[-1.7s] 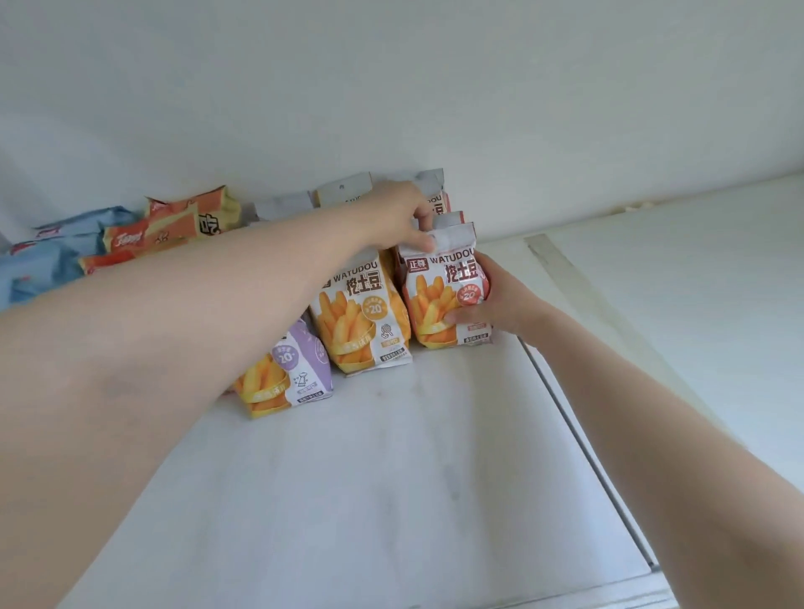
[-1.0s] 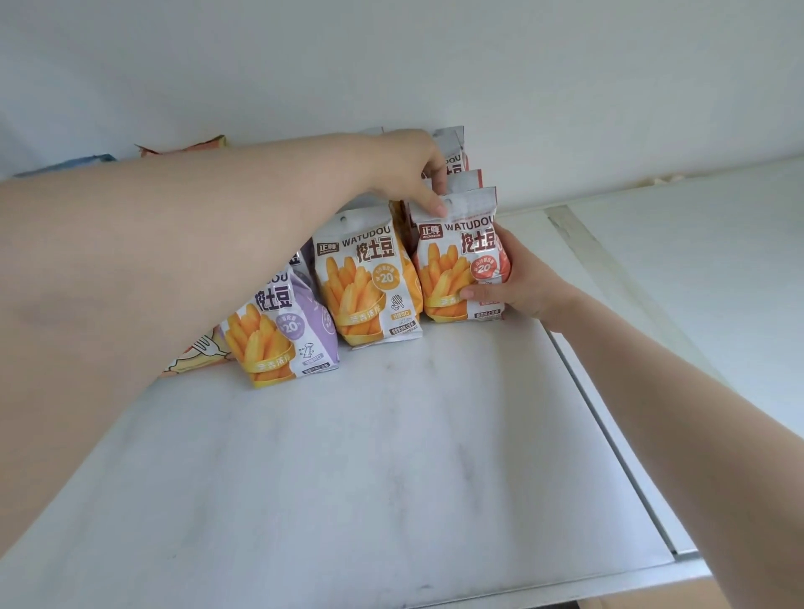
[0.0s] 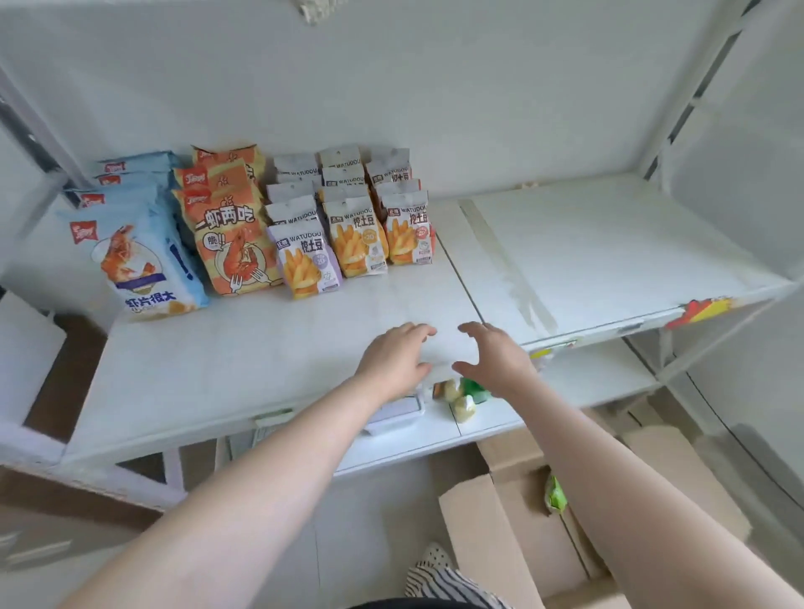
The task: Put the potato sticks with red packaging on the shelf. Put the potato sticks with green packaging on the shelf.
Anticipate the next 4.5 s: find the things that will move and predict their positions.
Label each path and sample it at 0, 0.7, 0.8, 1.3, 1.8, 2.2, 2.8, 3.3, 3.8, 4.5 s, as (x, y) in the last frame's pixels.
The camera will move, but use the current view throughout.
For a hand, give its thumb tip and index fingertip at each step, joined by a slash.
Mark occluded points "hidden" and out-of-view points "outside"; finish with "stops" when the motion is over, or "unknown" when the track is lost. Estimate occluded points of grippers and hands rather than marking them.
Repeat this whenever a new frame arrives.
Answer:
green potato sticks bag: (554, 493) (554, 493) (554, 493) (554, 493) (554, 493) (554, 493) (554, 493) (558, 481) (542, 513) (648, 479)
green potato sticks bag: hidden (611, 536) (611, 536) (611, 536) (611, 536) (611, 536) (611, 536) (599, 537) (598, 536) (725, 487)
left hand: (427, 363)/(434, 330) outside outside outside (765, 599)/(739, 550) (686, 522)/(655, 490) (604, 513)/(578, 492) (576, 502)/(547, 476) (553, 520)/(526, 497) (689, 491)/(648, 463)
right hand: (454, 362)/(461, 325) outside outside outside outside (799, 549)/(775, 508) (634, 528)/(641, 515) (598, 531)/(615, 526) (592, 534)/(608, 536) (732, 497)/(702, 479)

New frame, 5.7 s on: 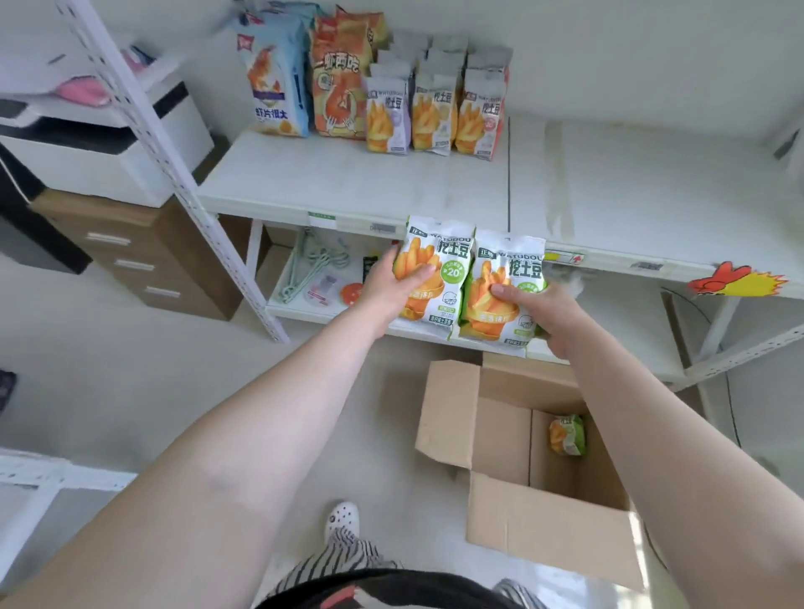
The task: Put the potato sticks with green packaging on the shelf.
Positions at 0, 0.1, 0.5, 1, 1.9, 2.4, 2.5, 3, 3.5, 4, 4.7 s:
green potato sticks bag: (433, 274) (400, 257) (381, 230) (450, 159) (506, 123) (507, 115) (506, 117) (515, 121) (525, 131) (510, 95) (540, 54)
green potato sticks bag: (502, 289) (467, 273) (438, 241) (502, 166) (499, 155) (488, 156) (486, 157) (498, 154) (542, 143) (528, 105) (525, 96)
left hand: (435, 265)/(420, 252) (403, 253)/(386, 238) (383, 220)/(357, 203) (458, 164)/(438, 128) (499, 124)/(500, 115) (494, 144)/(494, 134) (492, 143)/(491, 133) (501, 137)/(500, 131) (554, 118)/(555, 111) (531, 80)/(531, 72) (528, 75)/(526, 64)
right hand: (490, 290)/(499, 283) (453, 274)/(466, 272) (420, 233)/(454, 243) (492, 174)/(509, 177) (489, 182)/(507, 164) (472, 175)/(521, 156) (472, 190)/(513, 162) (481, 190)/(520, 157) (530, 173)/(562, 144) (518, 127)/(540, 106) (513, 113)/(536, 92)

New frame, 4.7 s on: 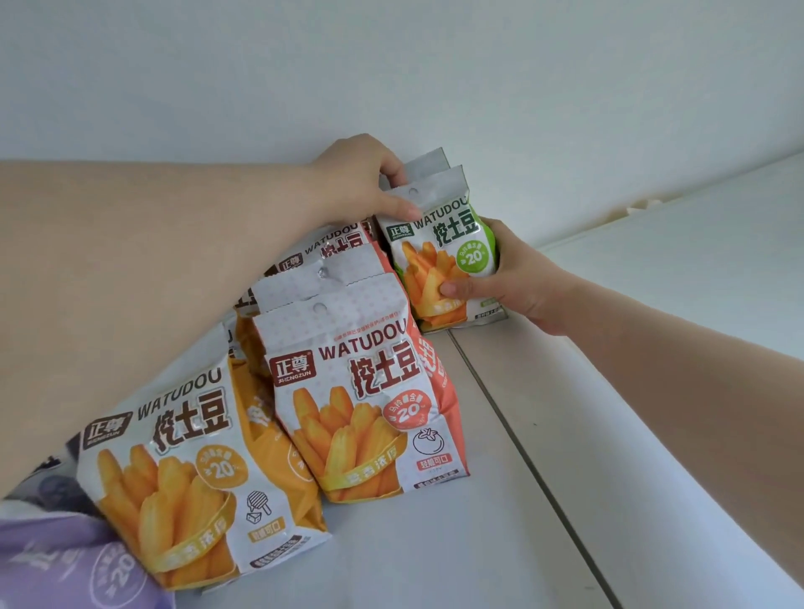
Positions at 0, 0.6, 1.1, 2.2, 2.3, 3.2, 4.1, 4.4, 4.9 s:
left hand: (423, 213)/(405, 197) (424, 230)/(388, 210) (422, 211)/(398, 181) unknown
right hand: (439, 299)/(455, 232) (439, 298)/(456, 244) (436, 304)/(481, 230) unknown

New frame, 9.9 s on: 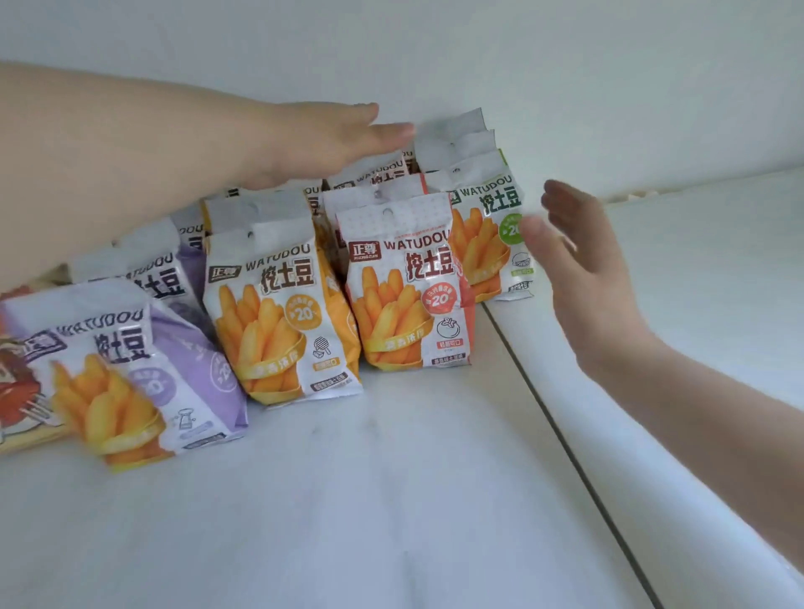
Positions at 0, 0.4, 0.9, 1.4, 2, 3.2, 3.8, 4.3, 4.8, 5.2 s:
red potato sticks bag: (407, 289) (395, 287) (395, 287) (384, 280) (378, 297) stops
yellow potato sticks bag: (281, 316) (281, 316) (281, 316) (281, 316) (281, 316) (274, 316) (260, 312) (240, 324) stops
purple potato sticks bag: (132, 377) (132, 377) (132, 377) (132, 377) (132, 377) (132, 377) (132, 377) (140, 378) (149, 362) (178, 355)
left hand: (422, 136)/(385, 114) (397, 267)/(371, 164) (369, 193)/(341, 128) (407, 159)/(390, 166) (392, 122)/(388, 109) (239, 222)/(242, 214) (237, 200)/(241, 147) (87, 329)/(93, 288) (106, 398)/(64, 221) (150, 428)/(65, 250)
right hand: (529, 213)/(547, 177) (387, 301)/(439, 247) (388, 299)/(463, 226) (362, 285)/(444, 200) (367, 281)/(456, 208) (292, 369)/(343, 318) (233, 345)/(363, 283) (72, 483)/(183, 362) (101, 430)/(211, 325) (150, 360)/(227, 248)

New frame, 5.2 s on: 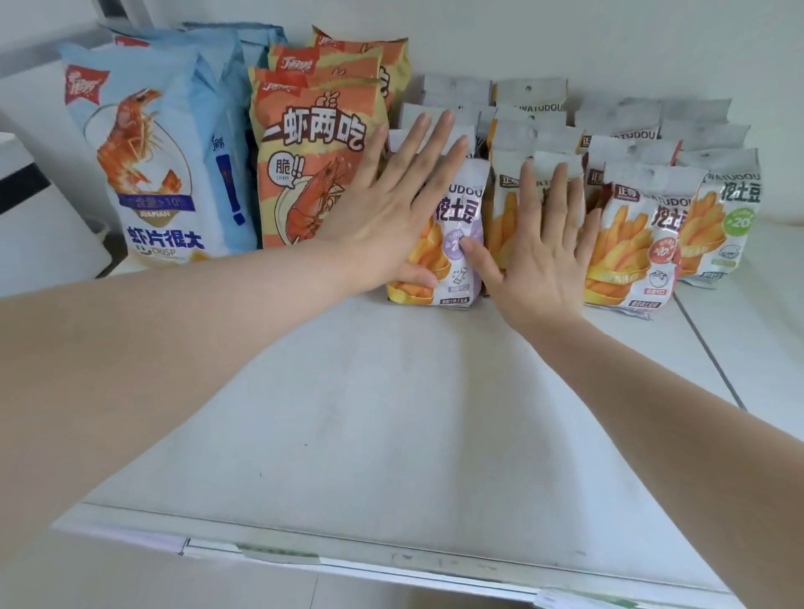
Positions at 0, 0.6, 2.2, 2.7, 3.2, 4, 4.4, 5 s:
left hand: (442, 282)/(454, 136) (485, 218)/(447, 141) (245, 115)/(155, 34) (150, 135)/(134, 126) (129, 115)/(129, 104) (289, 207)/(243, 97) (407, 298)/(397, 197) (445, 301)/(459, 195)
right hand: (466, 234)/(533, 167) (429, 94)/(432, 70) outside unknown

